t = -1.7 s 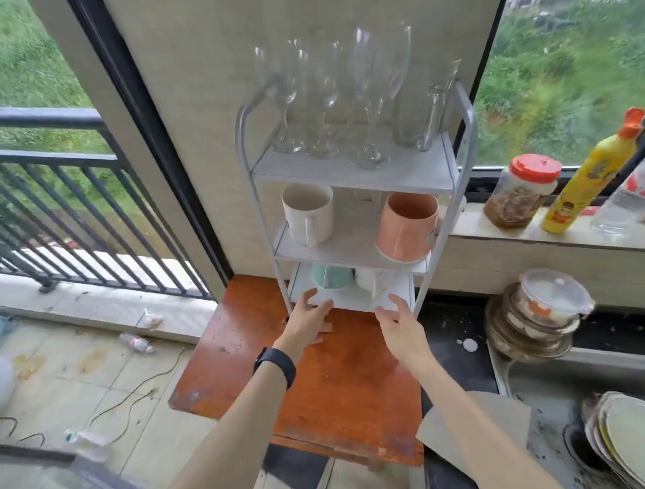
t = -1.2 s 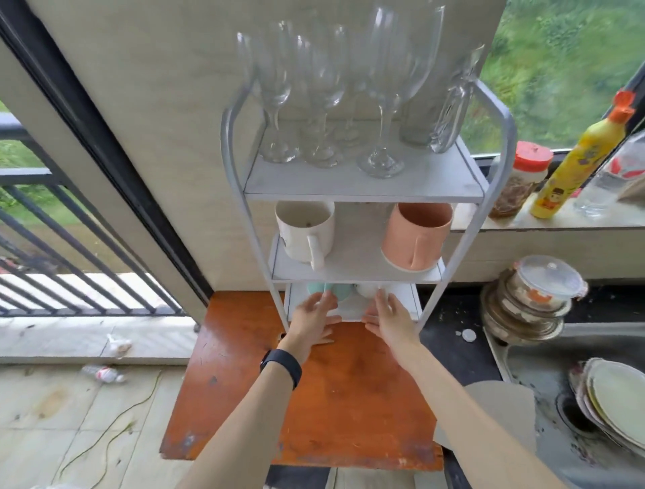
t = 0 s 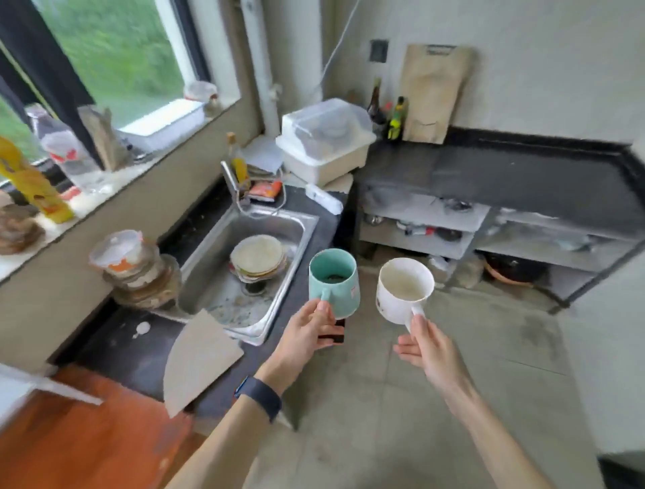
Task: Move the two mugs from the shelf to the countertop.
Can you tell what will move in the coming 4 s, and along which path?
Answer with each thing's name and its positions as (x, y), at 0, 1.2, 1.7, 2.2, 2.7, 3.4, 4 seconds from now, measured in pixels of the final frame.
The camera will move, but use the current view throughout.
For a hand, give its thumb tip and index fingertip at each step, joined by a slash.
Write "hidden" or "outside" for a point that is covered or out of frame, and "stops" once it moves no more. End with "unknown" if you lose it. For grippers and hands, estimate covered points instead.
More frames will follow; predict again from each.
teal mug: (334, 282) (626, 136) (635, 136) (607, 147) (598, 153) (602, 139) (602, 139)
white mug with orange print: (404, 290) outside outside outside (632, 159) (623, 145) (625, 141)
left hand: (327, 304)/(334, 319) (612, 148)/(613, 160) (624, 143)/(627, 151) (603, 153)/(606, 158) (599, 158)/(599, 165) (602, 147)/(606, 152) (606, 146)/(598, 152)
right hand: (417, 320)/(403, 329) outside outside outside (638, 160)/(627, 174) (626, 150)/(617, 157) (629, 145)/(621, 155)

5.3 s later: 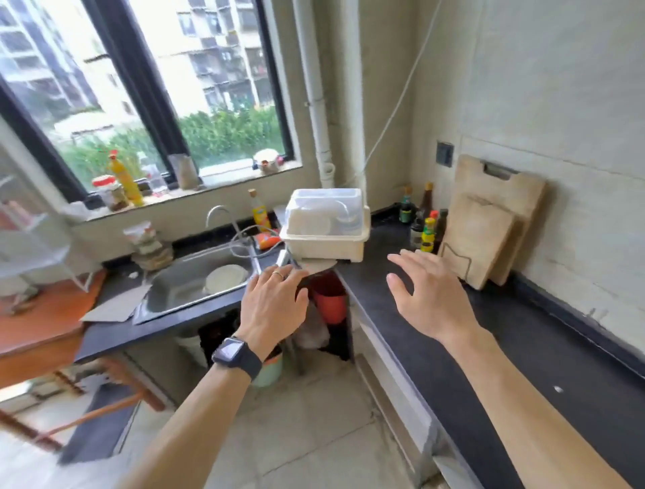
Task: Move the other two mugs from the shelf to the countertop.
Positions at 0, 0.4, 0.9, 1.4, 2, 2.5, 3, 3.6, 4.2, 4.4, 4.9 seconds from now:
white mug with dark print: hidden (68, 204) (68, 204) (68, 204) (68, 204) (68, 204) (68, 205) (60, 220) (141, 240) (173, 250) (241, 302)
salmon pink mug: hidden (104, 197) (104, 197) (104, 197) (104, 197) (104, 197) (104, 197) (84, 218) (161, 257) (184, 273) (228, 358)
left hand: (306, 286)/(307, 269) (95, 293)/(99, 272) outside outside (6, 213)/(16, 207) (44, 204)/(51, 207) (49, 199)/(61, 205) (31, 218)/(42, 222) (110, 242)/(113, 250) (143, 251)/(142, 260) (211, 303)/(212, 321)
right hand: (395, 280)/(395, 260) (188, 270)/(190, 249) (9, 248)/(16, 229) (29, 213)/(34, 201) (60, 205)/(68, 198) (64, 194)/(81, 200) (91, 196)/(84, 205) (69, 219)/(67, 226) (140, 260)/(146, 265) (163, 276)/(164, 282) (197, 363)/(207, 372)

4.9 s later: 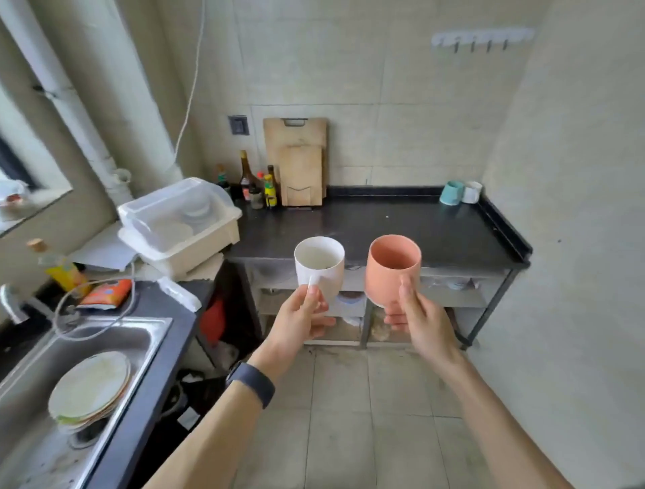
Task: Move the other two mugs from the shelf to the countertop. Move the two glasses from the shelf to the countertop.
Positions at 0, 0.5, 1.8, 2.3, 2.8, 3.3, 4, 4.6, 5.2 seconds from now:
white mug with dark print: (319, 266) (440, 204) (475, 196) (474, 194) (472, 188) (467, 188) (466, 188) (478, 172) hidden
salmon pink mug: (393, 270) (481, 215) (499, 206) (492, 202) (489, 193) (484, 194) (484, 191) (496, 170) hidden
left hand: (315, 286)/(326, 302) (432, 220)/(436, 234) (471, 212)/(474, 215) (471, 210)/(473, 214) (471, 206)/(474, 212) (467, 208)/(469, 212) (469, 207)/(460, 213) (428, 190)/(417, 184) (365, 213)/(341, 207)
right hand: (404, 282)/(388, 305) (488, 225)/(474, 238) (501, 210)/(494, 222) (492, 210)/(483, 221) (489, 205)/(483, 210) (485, 205)/(479, 212) (485, 205)/(487, 213) (445, 176)/(438, 177) (375, 186)/(359, 183)

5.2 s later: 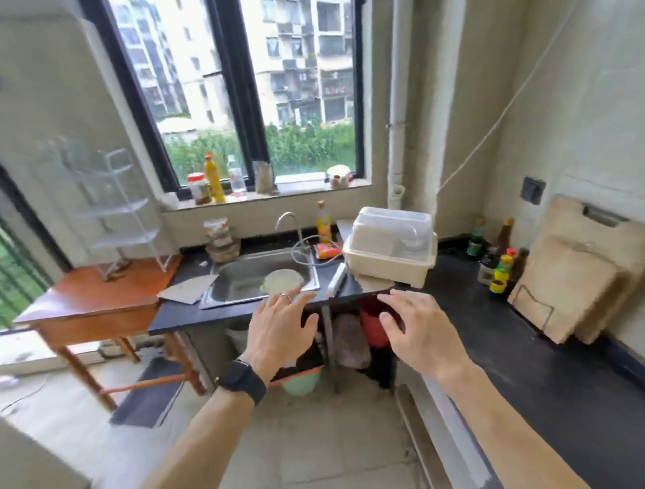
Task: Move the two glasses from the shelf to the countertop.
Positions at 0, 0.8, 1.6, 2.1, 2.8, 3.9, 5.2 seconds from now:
ribbed glass cup: hidden hidden (94, 196) (94, 196) (83, 195) (69, 190) (218, 255)
smooth clear glass mug: hidden hidden (116, 194) (116, 194) (107, 197) (92, 195) (232, 303)
left hand: (316, 313)/(314, 289) outside/(2, 235) (14, 210)/(21, 204) (85, 205)/(87, 199) (88, 197)/(90, 198) (70, 198)/(79, 204) (210, 267)/(216, 281)
right hand: (384, 314)/(381, 296) (68, 237)/(70, 223) (56, 202)/(60, 196) (91, 200)/(98, 194) (98, 195)/(99, 197) (87, 193)/(89, 204) (222, 316)/(212, 324)

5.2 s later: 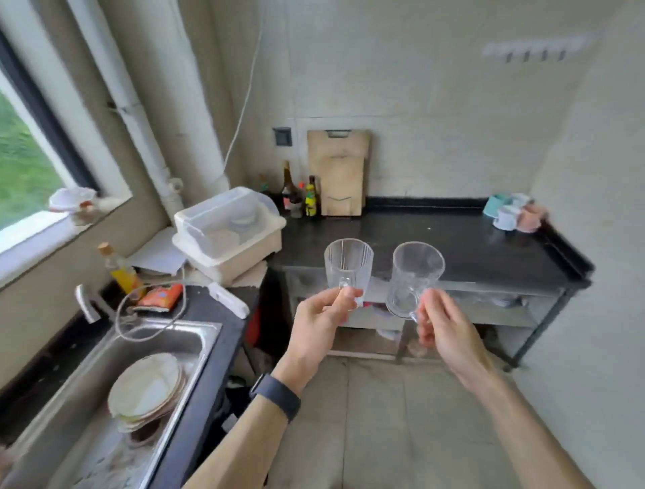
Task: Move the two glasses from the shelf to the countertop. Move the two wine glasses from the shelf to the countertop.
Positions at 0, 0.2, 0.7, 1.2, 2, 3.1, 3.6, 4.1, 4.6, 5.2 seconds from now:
ribbed glass cup: (348, 267) (395, 230) (453, 198) (480, 196) (463, 203) stops
smooth clear glass mug: (413, 279) (459, 250) (505, 222) (526, 206) (485, 210) (478, 201) stops
left hand: (352, 289)/(363, 298) (396, 243)/(406, 253) (455, 203)/(461, 210) (486, 198)/(490, 202) (470, 203)/(472, 205) (471, 201)/(472, 207) (469, 197)/(458, 198) (444, 174)/(430, 171) (377, 256)/(347, 251) unknown
right hand: (428, 293)/(420, 317) (471, 259)/(461, 278) (519, 225)/(507, 236) (536, 207)/(529, 215) (488, 208)/(483, 213) (482, 199)/(476, 204) (503, 184)/(503, 184) (486, 161)/(478, 158) (400, 206)/(382, 202) outside

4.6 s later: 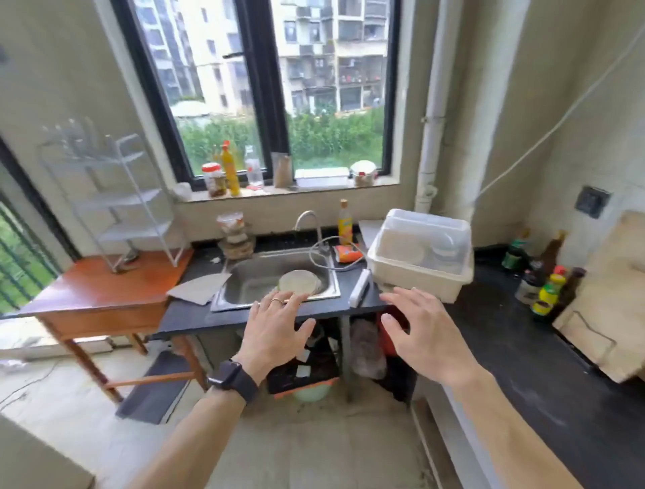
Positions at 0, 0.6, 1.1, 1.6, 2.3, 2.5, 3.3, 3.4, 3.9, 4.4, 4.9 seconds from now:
large wine glass: hidden (84, 138) (84, 138) (84, 138) (84, 138) (83, 136) (49, 161) (53, 166) (120, 212) (177, 297) (333, 408)
patterned glass beer mug: hidden (114, 143) (114, 143) (114, 143) (114, 143) (114, 140) (91, 152) (91, 162) (157, 233) (181, 373) outside
left hand: (312, 318)/(306, 291) outside outside (38, 178)/(40, 168) (86, 145)/(86, 142) (85, 140)/(84, 138) (52, 165)/(53, 160) (55, 171)/(56, 165) (119, 219)/(124, 212) (169, 315)/(184, 301) (320, 440)/(338, 420)
right hand: (386, 314)/(381, 294) (69, 264)/(71, 248) (51, 204)/(55, 192) (62, 168)/(68, 161) (79, 135)/(79, 127) (91, 135)/(96, 135) (73, 145)/(69, 157) (72, 156)/(67, 168) (134, 229)/(122, 243) (144, 379)/(119, 392) outside

